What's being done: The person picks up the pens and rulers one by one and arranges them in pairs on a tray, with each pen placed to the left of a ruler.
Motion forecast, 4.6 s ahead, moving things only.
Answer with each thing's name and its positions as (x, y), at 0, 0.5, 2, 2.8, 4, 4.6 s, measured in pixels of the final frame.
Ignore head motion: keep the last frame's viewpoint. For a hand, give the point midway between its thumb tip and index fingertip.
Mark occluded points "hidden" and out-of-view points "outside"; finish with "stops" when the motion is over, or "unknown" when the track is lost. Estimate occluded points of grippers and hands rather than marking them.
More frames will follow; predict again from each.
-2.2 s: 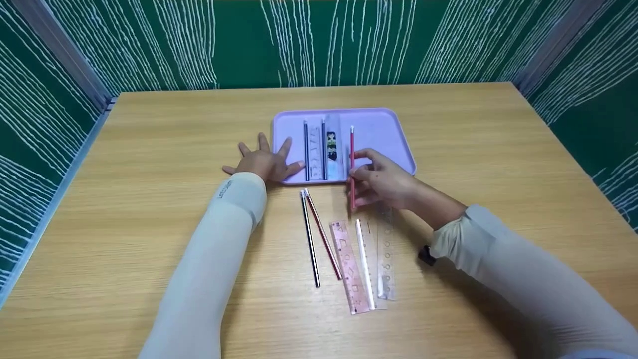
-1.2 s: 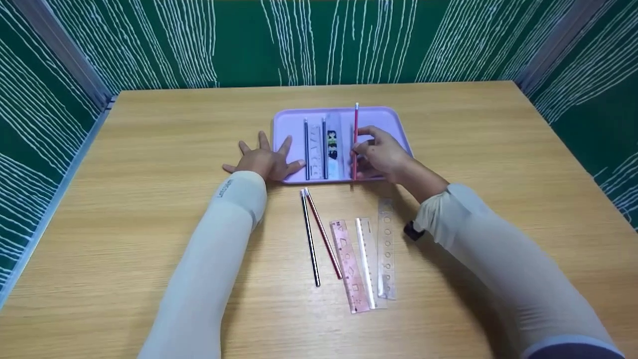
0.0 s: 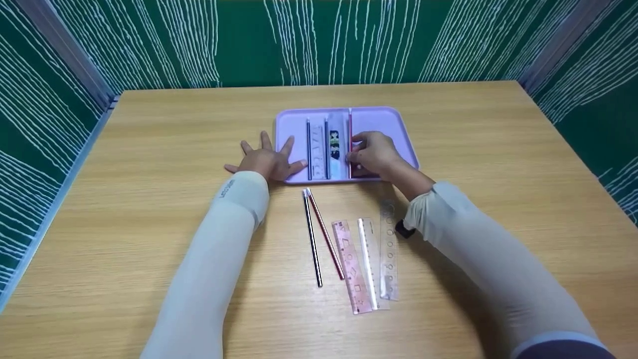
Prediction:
right hand: (361, 148) (361, 153) (384, 165) (396, 188) (401, 215) (405, 211)

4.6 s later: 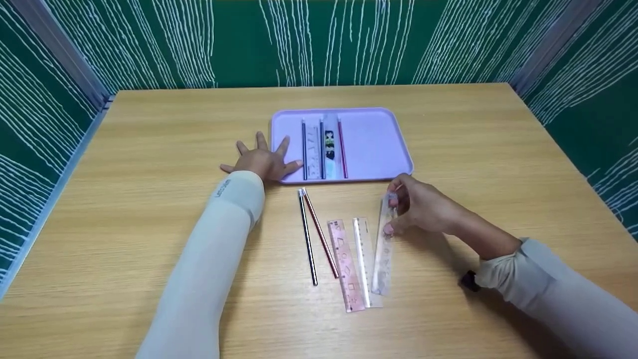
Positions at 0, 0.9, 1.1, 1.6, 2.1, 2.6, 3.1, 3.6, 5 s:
clear stencil ruler with holes: (384, 244) (377, 219) (377, 214) (378, 205) (371, 201) (365, 184) (359, 171) (356, 160) (356, 141)
right hand: (399, 210) (394, 189) (392, 187) (393, 179) (381, 194) (374, 176) (370, 164) (369, 149) (371, 132)

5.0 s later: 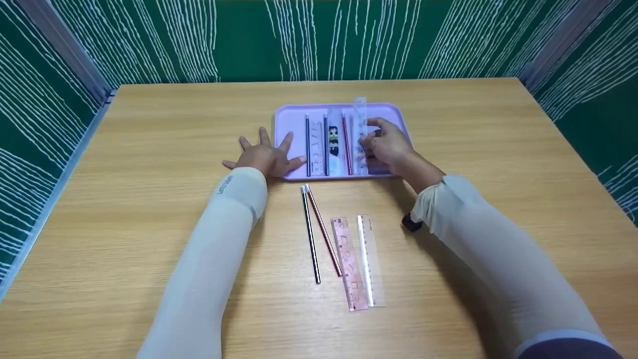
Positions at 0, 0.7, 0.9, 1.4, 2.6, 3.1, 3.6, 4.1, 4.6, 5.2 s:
right hand: (376, 128) (373, 135) (373, 137) (373, 142) (366, 144) (356, 162) (342, 183) (333, 198) (330, 210) (334, 218)

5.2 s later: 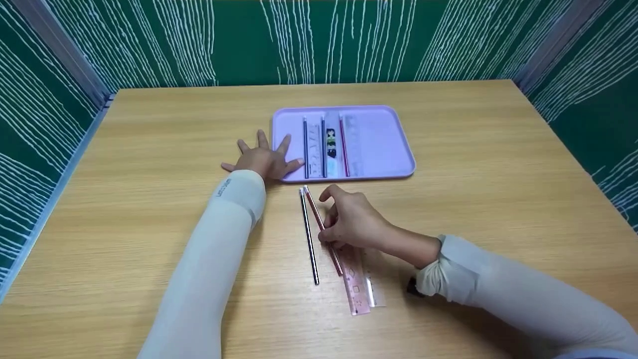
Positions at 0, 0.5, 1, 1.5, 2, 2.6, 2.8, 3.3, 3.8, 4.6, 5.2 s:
red pencil: (323, 231) (326, 228) (328, 216) (338, 200) (349, 187) (358, 177) (361, 168) (364, 158) (366, 143) stops
right hand: (332, 220) (335, 218) (337, 213) (347, 195) (358, 190) (368, 177) (373, 171) (375, 162) (378, 147) (380, 141) (378, 149)

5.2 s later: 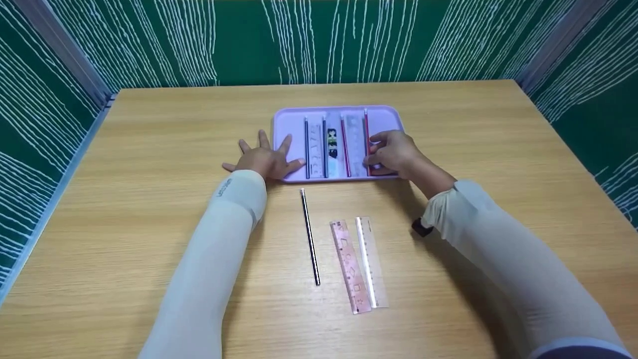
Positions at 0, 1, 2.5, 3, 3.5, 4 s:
right hand: (379, 149) (379, 152) (379, 171) (376, 191) (374, 213) (375, 227)

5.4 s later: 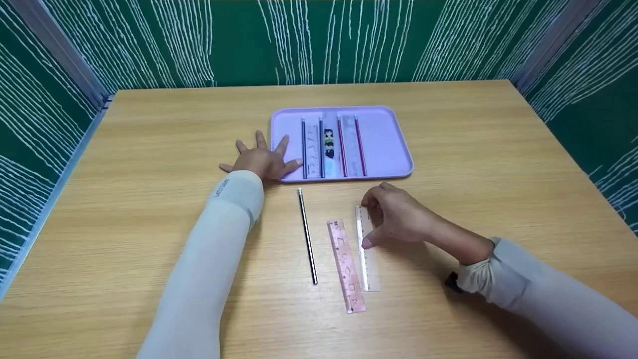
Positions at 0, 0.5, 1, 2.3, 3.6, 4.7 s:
clear plastic ruler: (368, 248) (368, 247) (369, 245) (373, 206) (381, 173) (379, 153)
right hand: (376, 224) (378, 223) (377, 218) (384, 185) (393, 167) (394, 146)

